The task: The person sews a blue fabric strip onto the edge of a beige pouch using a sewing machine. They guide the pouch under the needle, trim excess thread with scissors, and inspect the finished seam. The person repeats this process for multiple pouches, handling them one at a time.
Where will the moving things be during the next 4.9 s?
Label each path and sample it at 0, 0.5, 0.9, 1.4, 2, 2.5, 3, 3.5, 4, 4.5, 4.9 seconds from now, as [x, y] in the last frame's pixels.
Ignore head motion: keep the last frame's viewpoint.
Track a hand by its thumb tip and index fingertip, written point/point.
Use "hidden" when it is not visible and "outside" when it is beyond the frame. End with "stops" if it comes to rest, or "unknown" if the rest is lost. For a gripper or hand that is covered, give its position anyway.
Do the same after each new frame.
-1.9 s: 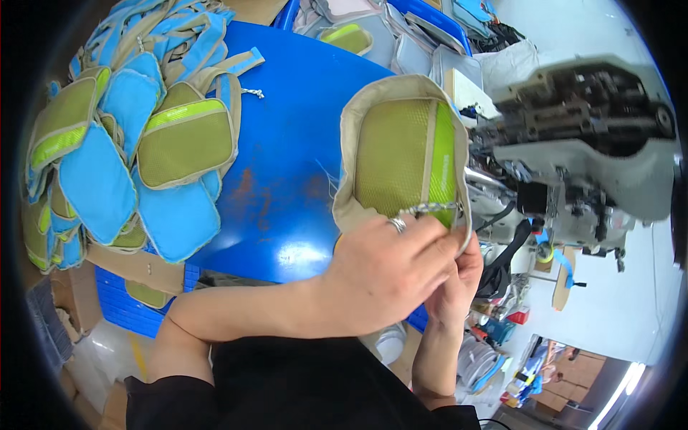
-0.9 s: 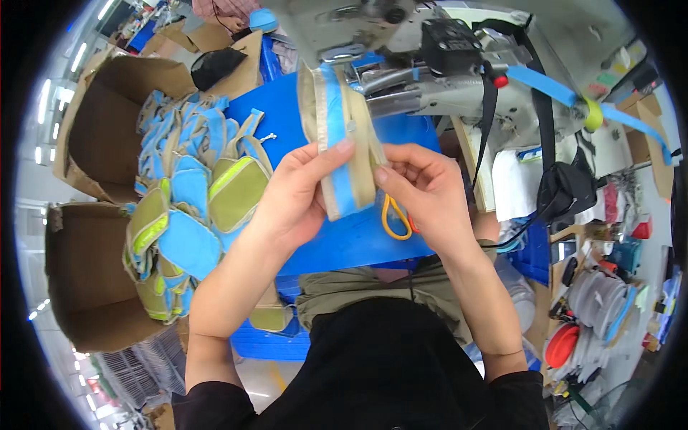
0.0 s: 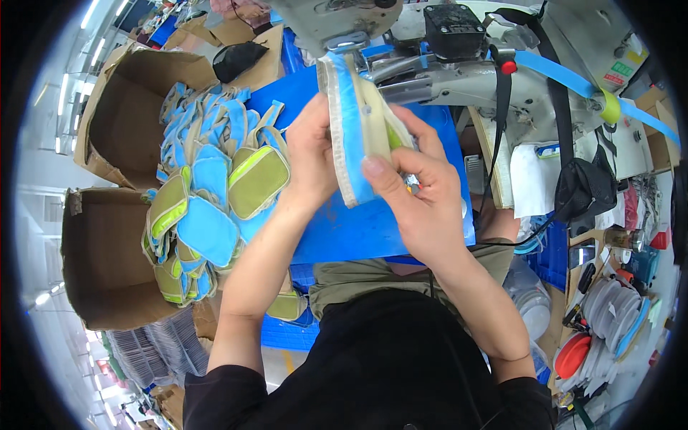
beige, blue and green pouch: [358, 127] [359, 129] [357, 132] [355, 128] [355, 117] [349, 106] [352, 106] [346, 102] [351, 103] [343, 100] [344, 103]
left hand: [353, 124]/[354, 110] [328, 90]/[333, 85] [357, 124]/[369, 119] [371, 111]/[374, 112] [373, 95]/[373, 92] [376, 106]/[369, 98] [375, 91]/[371, 88] [350, 97]/[358, 97] [369, 111]/[367, 95] [353, 103]/[356, 93] [354, 103]/[354, 90]
right hand: [368, 168]/[376, 175] [388, 179]/[391, 159] [385, 147]/[381, 133] [389, 160]/[384, 148] [390, 156]/[388, 141] [383, 137]/[379, 124] [381, 125]/[378, 108] [369, 131]/[375, 111] [373, 133]/[378, 116] [366, 128]/[373, 112] [369, 128]/[375, 112]

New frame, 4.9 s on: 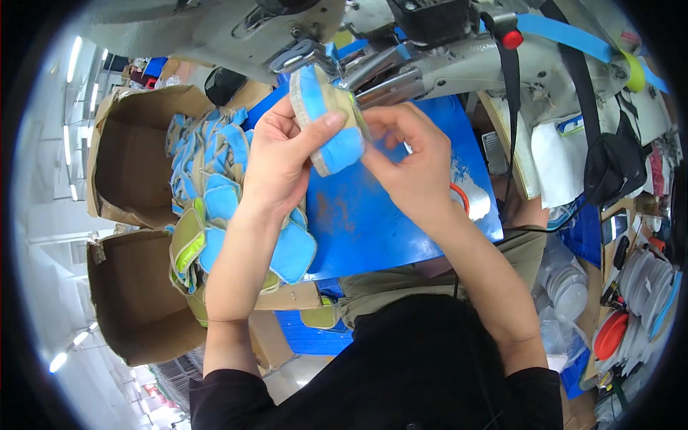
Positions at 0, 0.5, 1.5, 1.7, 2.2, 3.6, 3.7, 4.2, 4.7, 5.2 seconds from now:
beige, blue and green pouch: [328, 118] [340, 115] [334, 133] [333, 133] [332, 129] [341, 128] [342, 129] [341, 125] stops
left hand: [337, 117]/[336, 100] [359, 116]/[348, 95] [329, 112]/[346, 106] [320, 113]/[341, 109] [322, 110]/[335, 102] [347, 102]/[335, 82] [351, 105]/[337, 82] [350, 97]/[338, 76] [349, 96]/[336, 76] [315, 106]/[334, 102]
right hand: [363, 140]/[365, 120] [368, 141]/[373, 124] [359, 144]/[354, 119] [358, 146]/[352, 121] [361, 146]/[355, 125] [372, 142]/[366, 119] [373, 142]/[368, 120] [372, 139]/[366, 117] [372, 134]/[367, 111] [360, 137]/[353, 113]

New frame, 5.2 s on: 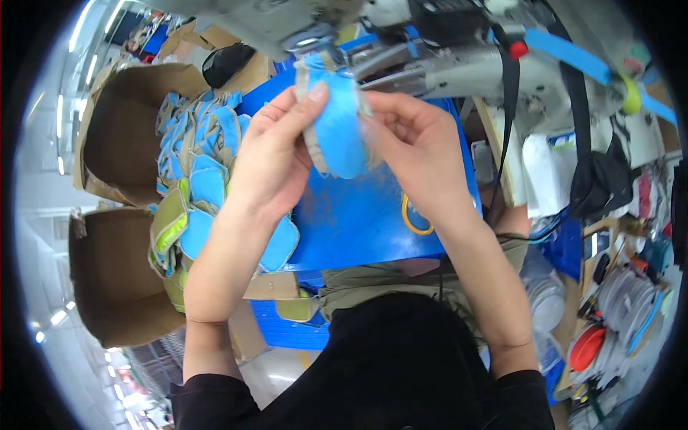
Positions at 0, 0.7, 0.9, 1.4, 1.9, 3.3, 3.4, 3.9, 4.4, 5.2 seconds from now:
beige, blue and green pouch: [334, 116] [333, 120] [335, 120] [333, 121] [333, 123] [343, 128] [342, 131] [338, 130] [338, 125] [331, 118]
left hand: [317, 93]/[336, 91] [317, 102]/[337, 97] [318, 97]/[339, 93] [316, 105]/[343, 104] [318, 126]/[346, 120] [353, 182]/[360, 157] [352, 184]/[360, 158] [347, 180]/[349, 147] [317, 120]/[335, 111] [344, 107]/[352, 105]
right hand: [358, 127]/[353, 104] [359, 135]/[354, 110] [362, 136]/[359, 103] [365, 142]/[353, 112] [367, 162]/[358, 141] [361, 149]/[378, 108] [361, 152]/[372, 113] [369, 169]/[373, 131] [365, 155]/[375, 120] [370, 156]/[372, 136]

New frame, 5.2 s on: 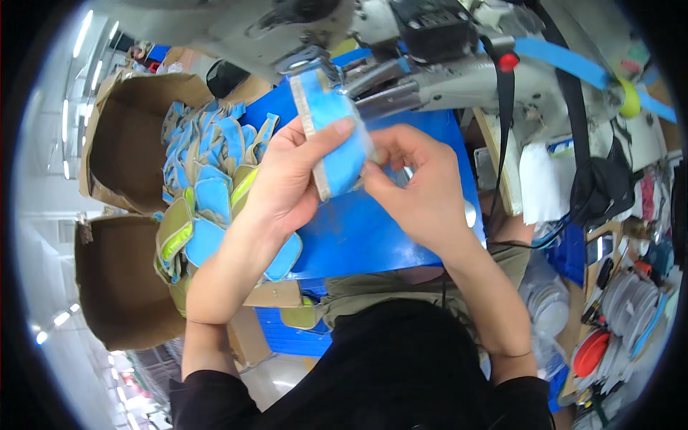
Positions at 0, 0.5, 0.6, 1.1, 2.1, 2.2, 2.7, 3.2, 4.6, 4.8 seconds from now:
beige, blue and green pouch: [331, 131] [343, 124] [340, 119] [336, 123] [335, 134] [335, 134] [336, 125] [340, 136] [331, 128] [339, 132]
left hand: [343, 121]/[351, 118] [365, 121]/[363, 114] [366, 114]/[365, 108] [336, 120]/[351, 116] [325, 140]/[347, 129] [327, 144]/[348, 131] [352, 184]/[353, 157] [358, 194]/[352, 162] [346, 127]/[350, 121] [356, 123]/[358, 118]
right hand: [369, 168]/[372, 148] [378, 167]/[376, 148] [377, 161]/[375, 141] [369, 150]/[369, 129] [357, 138]/[350, 143] [356, 139]/[350, 143] [352, 151]/[368, 152] [359, 172]/[371, 171] [372, 158]/[372, 141] [371, 158]/[376, 141]

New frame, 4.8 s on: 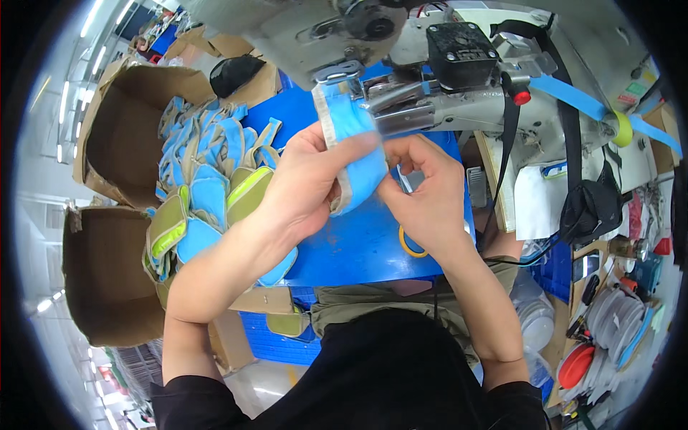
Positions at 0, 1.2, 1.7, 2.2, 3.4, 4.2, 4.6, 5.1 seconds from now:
beige, blue and green pouch: [350, 145] [342, 137] [343, 142] [339, 141] [349, 142] [342, 136] [346, 137] [358, 158]
left hand: [370, 138]/[370, 133] [351, 132]/[356, 127] [340, 139]/[349, 129] [338, 139]/[348, 130] [348, 131]/[346, 113] [350, 136]/[344, 108] [333, 102]/[341, 96] [340, 95]/[348, 97]
right hand: [379, 173]/[385, 157] [370, 155]/[379, 140] [373, 153]/[372, 143] [371, 161]/[370, 144] [371, 148]/[373, 131] [357, 162]/[369, 148] [360, 161]/[370, 149] [368, 168]/[372, 153]

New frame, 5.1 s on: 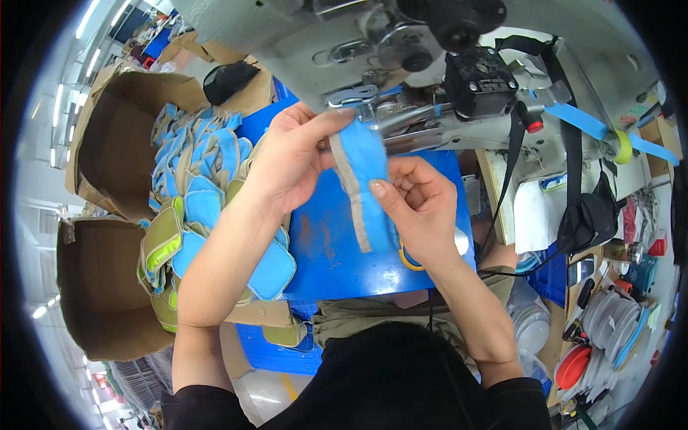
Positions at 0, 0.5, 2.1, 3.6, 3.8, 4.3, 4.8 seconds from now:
left hand: [345, 112]/[353, 113] [355, 153]/[340, 113] [346, 138]/[339, 110] [376, 174]/[349, 127] [382, 189]/[354, 142] [393, 231]/[388, 198] [401, 250]/[405, 225]
right hand: [373, 187]/[377, 172] [369, 199]/[372, 173] [372, 177]/[367, 155] [414, 165]/[405, 154] [508, 126]/[492, 137] [408, 175]/[413, 169] [437, 220]/[439, 222]

